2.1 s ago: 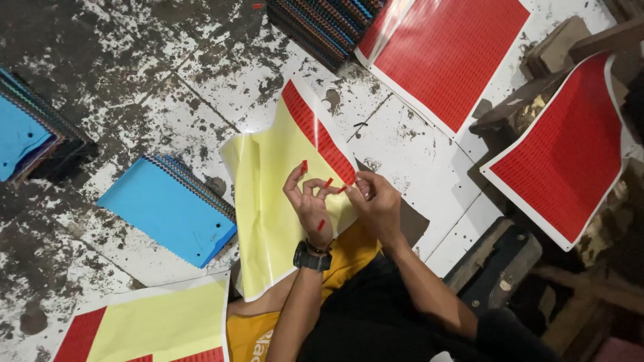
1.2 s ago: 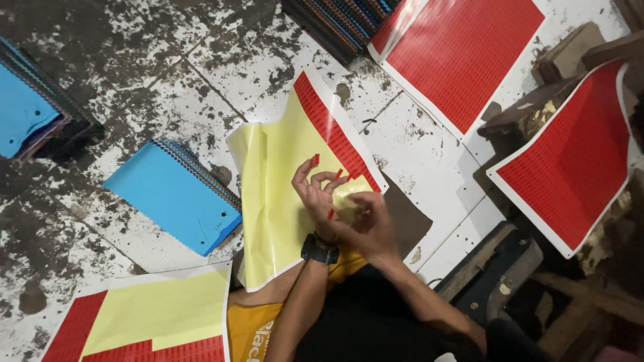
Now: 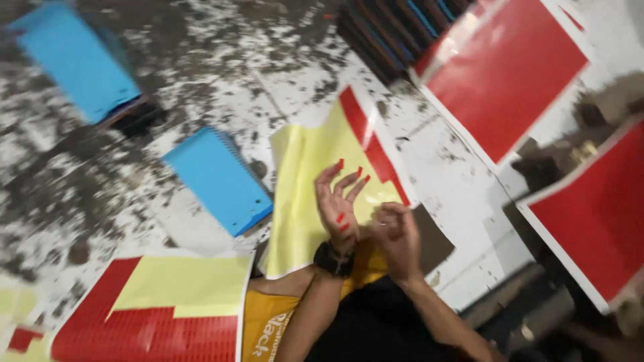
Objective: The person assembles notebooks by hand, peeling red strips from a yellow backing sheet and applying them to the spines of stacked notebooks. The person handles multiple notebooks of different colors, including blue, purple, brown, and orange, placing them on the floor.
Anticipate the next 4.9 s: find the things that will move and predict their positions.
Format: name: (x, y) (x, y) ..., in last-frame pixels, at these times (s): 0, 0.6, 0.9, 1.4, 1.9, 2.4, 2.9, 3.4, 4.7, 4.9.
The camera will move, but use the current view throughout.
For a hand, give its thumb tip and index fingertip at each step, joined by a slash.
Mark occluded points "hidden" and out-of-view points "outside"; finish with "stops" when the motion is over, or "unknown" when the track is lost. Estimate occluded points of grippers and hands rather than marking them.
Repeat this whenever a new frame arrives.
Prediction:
small red label: hidden (256, 262) (248, 251) (232, 229) (197, 180) (182, 155) hidden hidden hidden hidden
left hand: (324, 187)/(333, 169) (224, 270)/(260, 255) (217, 263)/(245, 254) (211, 252)/(219, 231) (172, 228)/(168, 207) (172, 179)/(168, 169) (176, 180)/(168, 160) (169, 186)/(154, 167) (168, 177)/(172, 165) (161, 185)/(159, 162)
right hand: (371, 225)/(382, 208) (271, 258)/(264, 258) (263, 244)/(258, 246) (242, 228)/(237, 228) (204, 178)/(212, 178) (191, 155)/(193, 156) (193, 154)/(179, 145) (209, 176)/(205, 173) (194, 149)/(181, 142) (190, 146)/(187, 147)

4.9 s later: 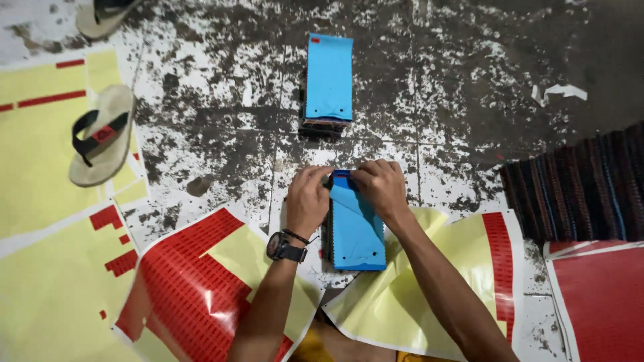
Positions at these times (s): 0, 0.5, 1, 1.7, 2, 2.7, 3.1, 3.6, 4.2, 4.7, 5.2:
left hand: (318, 187)/(332, 170) (316, 185)/(325, 162) (324, 186)/(331, 160) (320, 183)/(336, 179) (310, 181)/(325, 165) (328, 183)/(335, 165) (319, 181)/(336, 170) (317, 184)/(332, 169) (319, 180)/(324, 167) (318, 180)/(324, 167) (333, 173)/(336, 170)
right hand: (355, 175)/(354, 174) (347, 203)/(345, 190) (346, 181)/(345, 180) (352, 182)/(353, 165) (349, 172)/(348, 173) (348, 190)/(348, 189) (347, 183)/(347, 184) (348, 175)/(349, 172) (349, 172)/(349, 175) (351, 176)/(351, 178) (339, 200)/(335, 198)

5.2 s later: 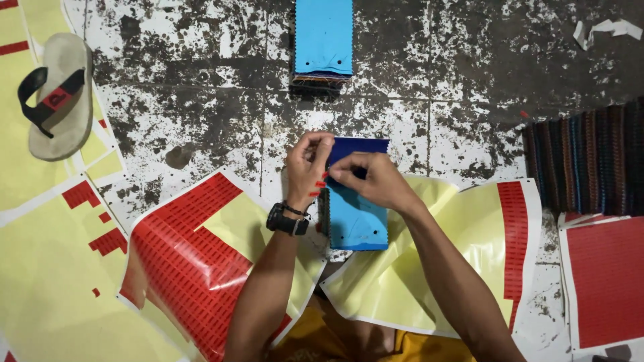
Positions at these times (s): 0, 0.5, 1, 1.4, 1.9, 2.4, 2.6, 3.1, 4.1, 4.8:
left hand: (328, 141)/(332, 137) (315, 142)/(320, 136) (318, 149)/(336, 146) (306, 145)/(317, 135) (311, 137)/(322, 133) (310, 146)/(327, 143) (316, 145)/(335, 147) (315, 149)/(336, 147) (306, 143)/(317, 133) (311, 140)/(313, 129)
right hand: (334, 176)/(330, 172) (344, 151)/(343, 152) (354, 150)/(357, 130) (357, 142)/(357, 149) (333, 184)/(329, 180) (347, 146)/(350, 150) (349, 150)/(350, 149) (353, 147)/(354, 138) (355, 181)/(357, 176) (347, 194)/(343, 195)

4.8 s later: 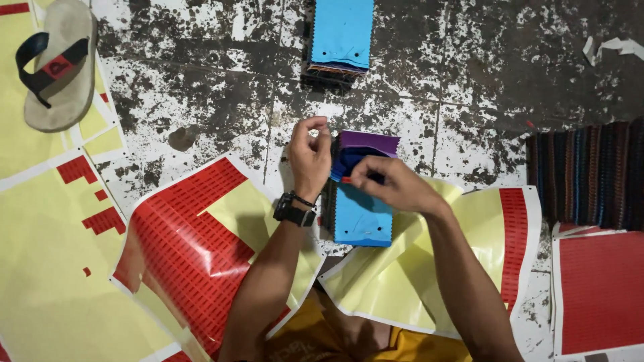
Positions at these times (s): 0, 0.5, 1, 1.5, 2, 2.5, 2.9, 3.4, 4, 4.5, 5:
left hand: (323, 131)/(326, 120) (341, 139)/(341, 138) (339, 145)/(340, 145) (326, 142)/(342, 140) (319, 132)/(329, 116) (312, 127)/(319, 117) (338, 145)/(347, 143) (326, 127)/(345, 138) (338, 135)/(353, 146) (471, 284)/(487, 282) (494, 319)/(512, 301)
right hand: (356, 187)/(351, 188) (375, 159)/(373, 160) (360, 149)/(359, 148) (355, 146)/(358, 146) (366, 142)/(368, 139) (369, 168)/(370, 164) (359, 202)/(359, 158) (374, 163)/(368, 144) (357, 277)/(355, 250) (502, 326)/(530, 321) (490, 316)/(496, 308)

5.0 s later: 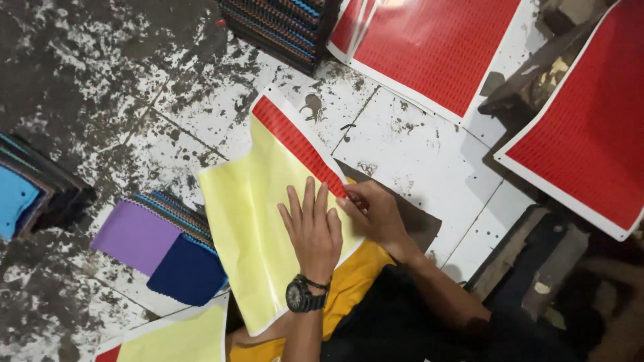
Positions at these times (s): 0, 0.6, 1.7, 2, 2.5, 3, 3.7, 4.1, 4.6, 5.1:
left hand: (331, 209)/(325, 184) (335, 212)/(335, 203) (330, 205)/(323, 190) (342, 205)/(325, 184) (325, 207)/(307, 188) (336, 207)/(308, 181) (324, 201)/(297, 177) (319, 198)/(294, 180) (300, 197)/(278, 184) (273, 211)/(268, 185)
right hand: (339, 202)/(342, 187) (341, 202)/(347, 193) (336, 207)/(343, 194) (351, 198)/(345, 200) (332, 198)/(339, 187) (347, 211)/(343, 205) (329, 197)/(335, 187) (327, 190)/(334, 177) (328, 195)/(335, 190) (324, 187)/(332, 175)

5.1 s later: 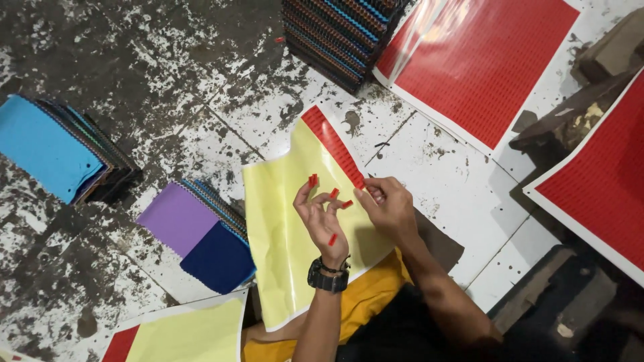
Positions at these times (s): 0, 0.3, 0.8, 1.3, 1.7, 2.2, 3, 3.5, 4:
blue-topped swatch notebook: (198, 236) (198, 236) (198, 236) (198, 236) (198, 236) (198, 236) (198, 236) (215, 236) (216, 234)
small red label: (347, 204) (348, 204) (346, 200) (348, 206) (332, 193) (249, 251) (153, 223) (156, 215) hidden
left hand: (313, 205)/(309, 183) (312, 205)/(310, 184) (306, 202)/(302, 186) (309, 207)/(305, 190) (293, 199)/(290, 185) (217, 266)/(249, 251) (152, 259)/(147, 249) (148, 236)/(147, 229) (152, 235)/(145, 223)
right hand: (358, 192)/(367, 183) (362, 193)/(367, 187) (345, 230)/(364, 201) (359, 191)/(362, 183) (344, 232)/(349, 223) (285, 241)/(279, 232) (157, 223)/(165, 220) (164, 215)/(165, 213) (167, 209)/(154, 204)

